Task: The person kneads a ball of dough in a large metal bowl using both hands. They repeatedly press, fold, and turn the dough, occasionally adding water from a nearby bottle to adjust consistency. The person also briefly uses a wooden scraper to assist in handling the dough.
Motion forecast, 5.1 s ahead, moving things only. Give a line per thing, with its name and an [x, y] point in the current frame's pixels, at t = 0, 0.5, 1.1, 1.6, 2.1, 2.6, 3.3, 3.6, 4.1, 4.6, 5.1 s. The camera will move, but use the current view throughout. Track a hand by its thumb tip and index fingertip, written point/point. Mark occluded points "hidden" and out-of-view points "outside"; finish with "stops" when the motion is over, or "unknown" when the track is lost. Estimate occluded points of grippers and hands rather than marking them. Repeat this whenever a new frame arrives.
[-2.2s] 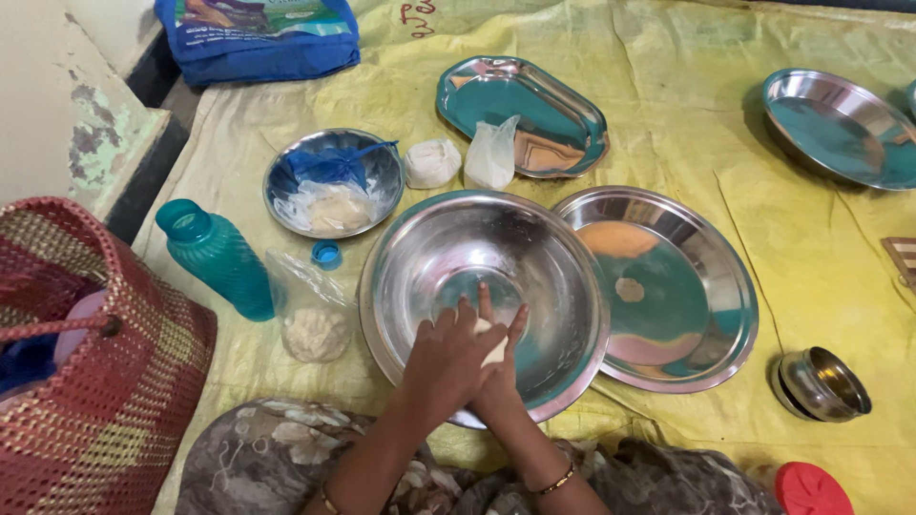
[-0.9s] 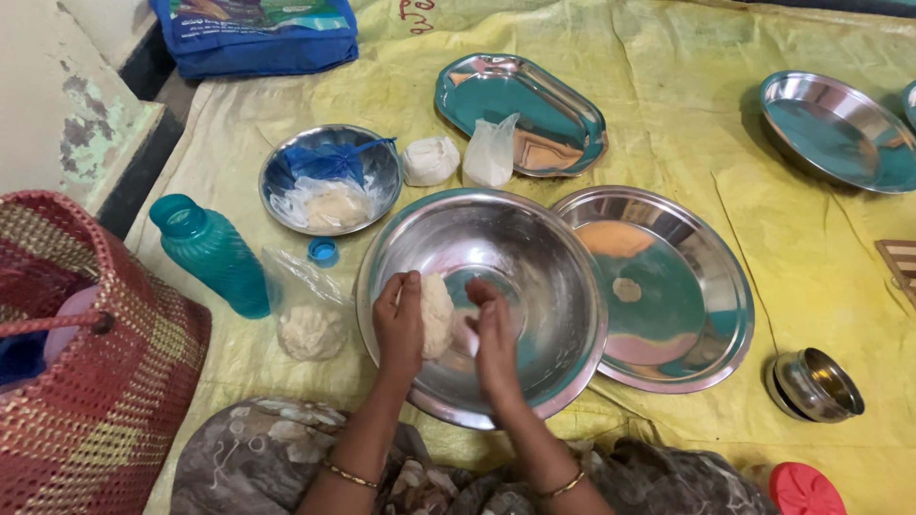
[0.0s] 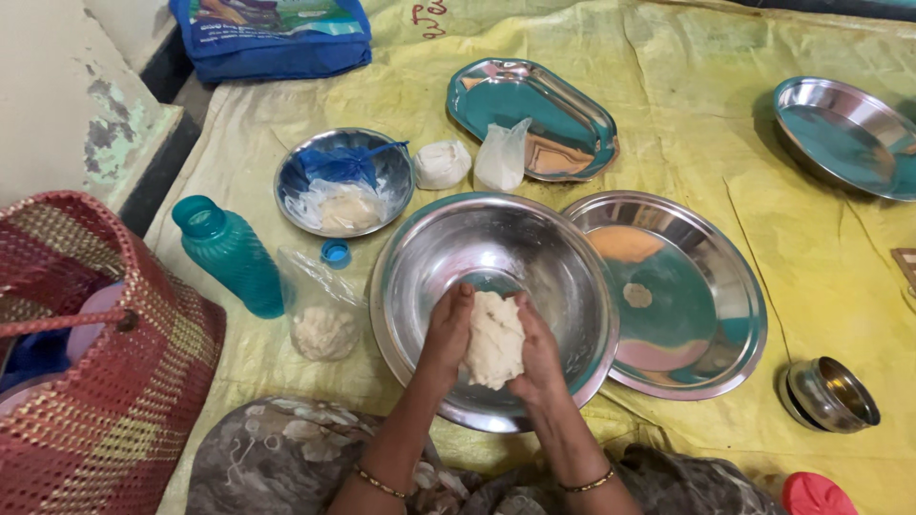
ball of dough: [494, 339] [478, 322] [471, 332] [482, 342] [510, 314] [482, 337] [481, 363] [435, 337] [476, 338] [469, 347] [500, 334]
left hand: [458, 283]/[477, 286] [447, 301]/[469, 283] [430, 305]/[474, 282] [509, 330]/[502, 311] [513, 350]/[493, 278] [432, 319]/[480, 291] [457, 325]/[482, 311] [396, 303]/[442, 293] [457, 341]/[462, 311] [439, 301]/[461, 313] [476, 279]/[497, 278]
right hand: [522, 299]/[504, 299] [512, 307]/[501, 290] [507, 303]/[510, 266] [510, 301]/[540, 269] [502, 309]/[507, 278] [497, 299]/[495, 286] [479, 317]/[482, 313] [413, 358]/[456, 301] [489, 312]/[487, 305] [487, 313]/[469, 318] [550, 295]/[506, 272]

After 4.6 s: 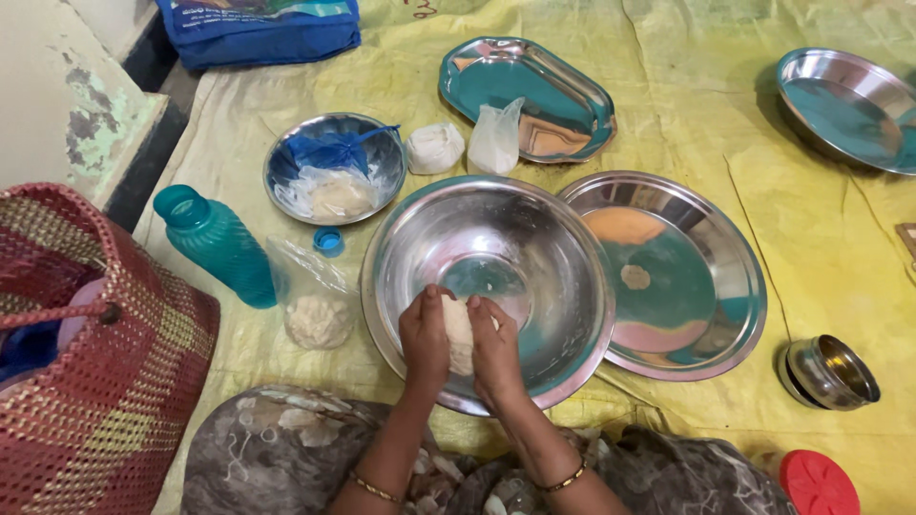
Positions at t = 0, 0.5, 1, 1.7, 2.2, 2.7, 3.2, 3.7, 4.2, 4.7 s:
ball of dough: [459, 335] [491, 321] [504, 324] [486, 289] [511, 296] [481, 325] [496, 341] [494, 350] [525, 294] [470, 329]
left hand: [428, 289]/[452, 301] [465, 266]/[487, 264] [497, 276]/[515, 293] [439, 263]/[463, 251] [524, 284]/[499, 254] [471, 278]/[481, 287] [481, 302]/[522, 286] [465, 291]/[493, 311] [478, 298]/[496, 262] [445, 288]/[477, 288]
right hand: [477, 300]/[459, 305] [540, 281]/[495, 258] [540, 281]/[564, 261] [548, 286]/[515, 267] [529, 282]/[522, 281] [514, 291]/[514, 269] [540, 286]/[565, 241] [523, 271]/[521, 255] [558, 265]/[534, 252] [501, 290]/[482, 262]

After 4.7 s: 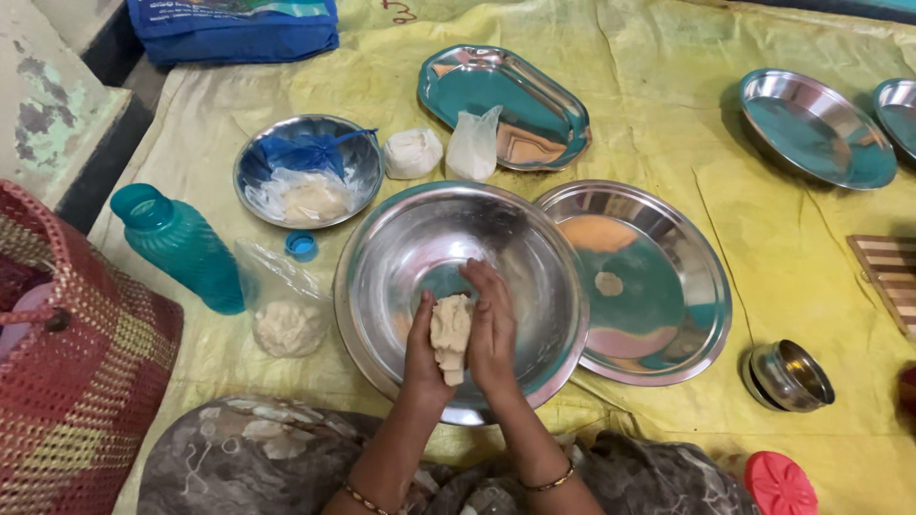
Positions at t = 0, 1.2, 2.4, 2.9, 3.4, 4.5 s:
ball of dough: [451, 336] [498, 320] [476, 341] [474, 353] [462, 310] [418, 294]
left hand: [426, 294]/[458, 294] [530, 301]/[523, 294] [462, 303]/[511, 286] [471, 306]/[488, 329] [466, 302]/[462, 286] [370, 298]/[338, 255]
right hand: [483, 297]/[464, 268] [536, 292]/[511, 299] [513, 306]/[534, 255] [514, 297]/[528, 262] [533, 274]/[537, 261] [391, 314]/[402, 285]

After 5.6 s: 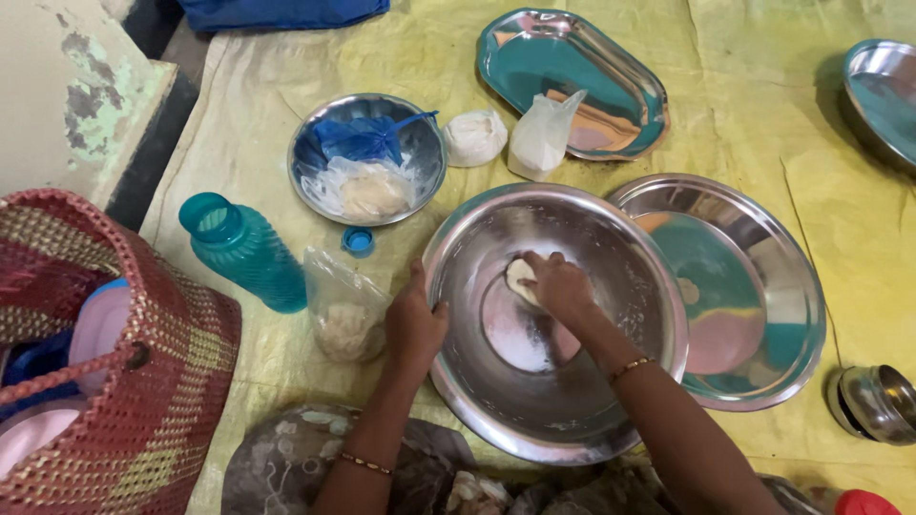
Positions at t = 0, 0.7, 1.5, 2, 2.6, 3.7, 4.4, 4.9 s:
ball of dough: [528, 280] [538, 324] [538, 320] [528, 314] [521, 384] [516, 284] [527, 325] [517, 276]
right hand: [522, 284]/[526, 258] [577, 329]/[560, 305] [602, 379]/[597, 385] [516, 344]/[518, 294] [516, 407]/[499, 367] [493, 283]/[503, 265] [543, 348]/[524, 324] [494, 266]/[512, 251]

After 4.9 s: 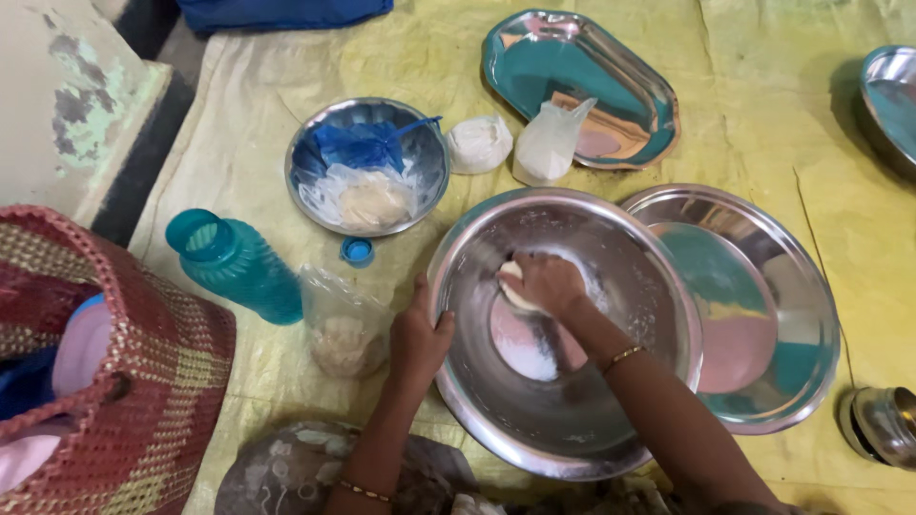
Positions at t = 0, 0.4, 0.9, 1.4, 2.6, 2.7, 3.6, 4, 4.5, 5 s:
ball of dough: [521, 283] [526, 306] [515, 324] [512, 288] [521, 285] [524, 297] [525, 306] [524, 320] [528, 299] [528, 303]
large steel mixing bowl: [563, 332] [556, 330] [557, 338] [556, 333] [555, 339] [558, 341] [543, 321] stops
left hand: [451, 312]/[417, 269] [444, 308]/[413, 272] [447, 313]/[414, 271] [445, 312]/[412, 272] [445, 320]/[409, 281] [447, 322]/[409, 284] [514, 294]/[513, 293] [512, 348]/[518, 295] [518, 310]/[515, 292] [520, 323]/[524, 280]
right hand: [497, 274]/[516, 258] [502, 356]/[511, 298] [496, 349]/[500, 310] [495, 288]/[517, 264] [525, 292]/[524, 262] [518, 325]/[513, 284] [536, 308]/[531, 285] [529, 350]/[531, 301] [540, 306]/[535, 283] [540, 323]/[539, 277]

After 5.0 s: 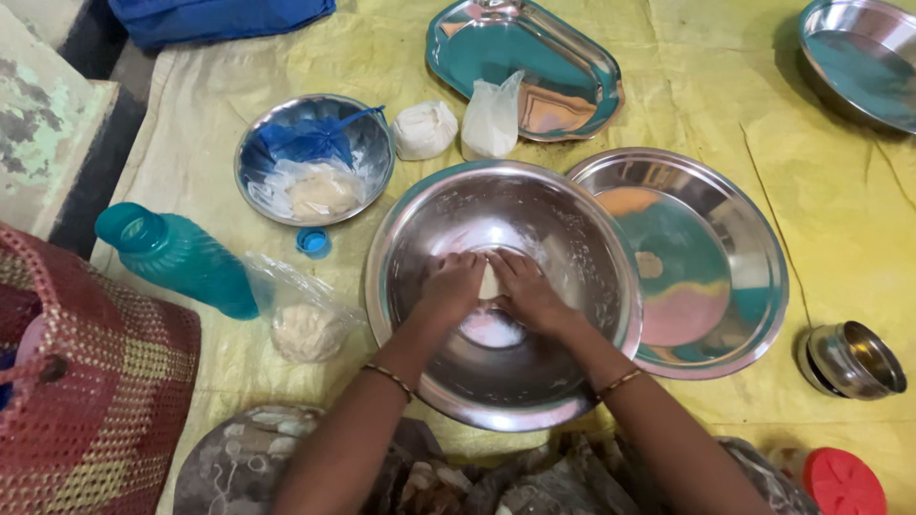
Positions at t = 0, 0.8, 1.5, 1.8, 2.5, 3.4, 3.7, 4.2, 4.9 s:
ball of dough: [488, 280] [488, 291] [499, 296] [494, 299] [533, 331] [484, 302] [515, 326] [518, 338] [508, 322]
large steel mixing bowl: [502, 295] [502, 305] [506, 307] [505, 319] [524, 335] stops
left hand: [480, 299]/[481, 257] [480, 323]/[479, 276] [481, 290]/[480, 290] [487, 310]/[483, 284] [539, 352]/[545, 322] [482, 280]/[475, 270] [491, 311]/[508, 306] [495, 301]/[506, 305] [490, 304]/[497, 289]
right hand: [498, 297]/[493, 252] [498, 332]/[490, 281] [505, 294]/[500, 273] [500, 306]/[497, 281] [554, 271]/[534, 268] [488, 333]/[514, 288] [517, 316]/[513, 299] [536, 290]/[515, 300] [534, 304]/[527, 294]

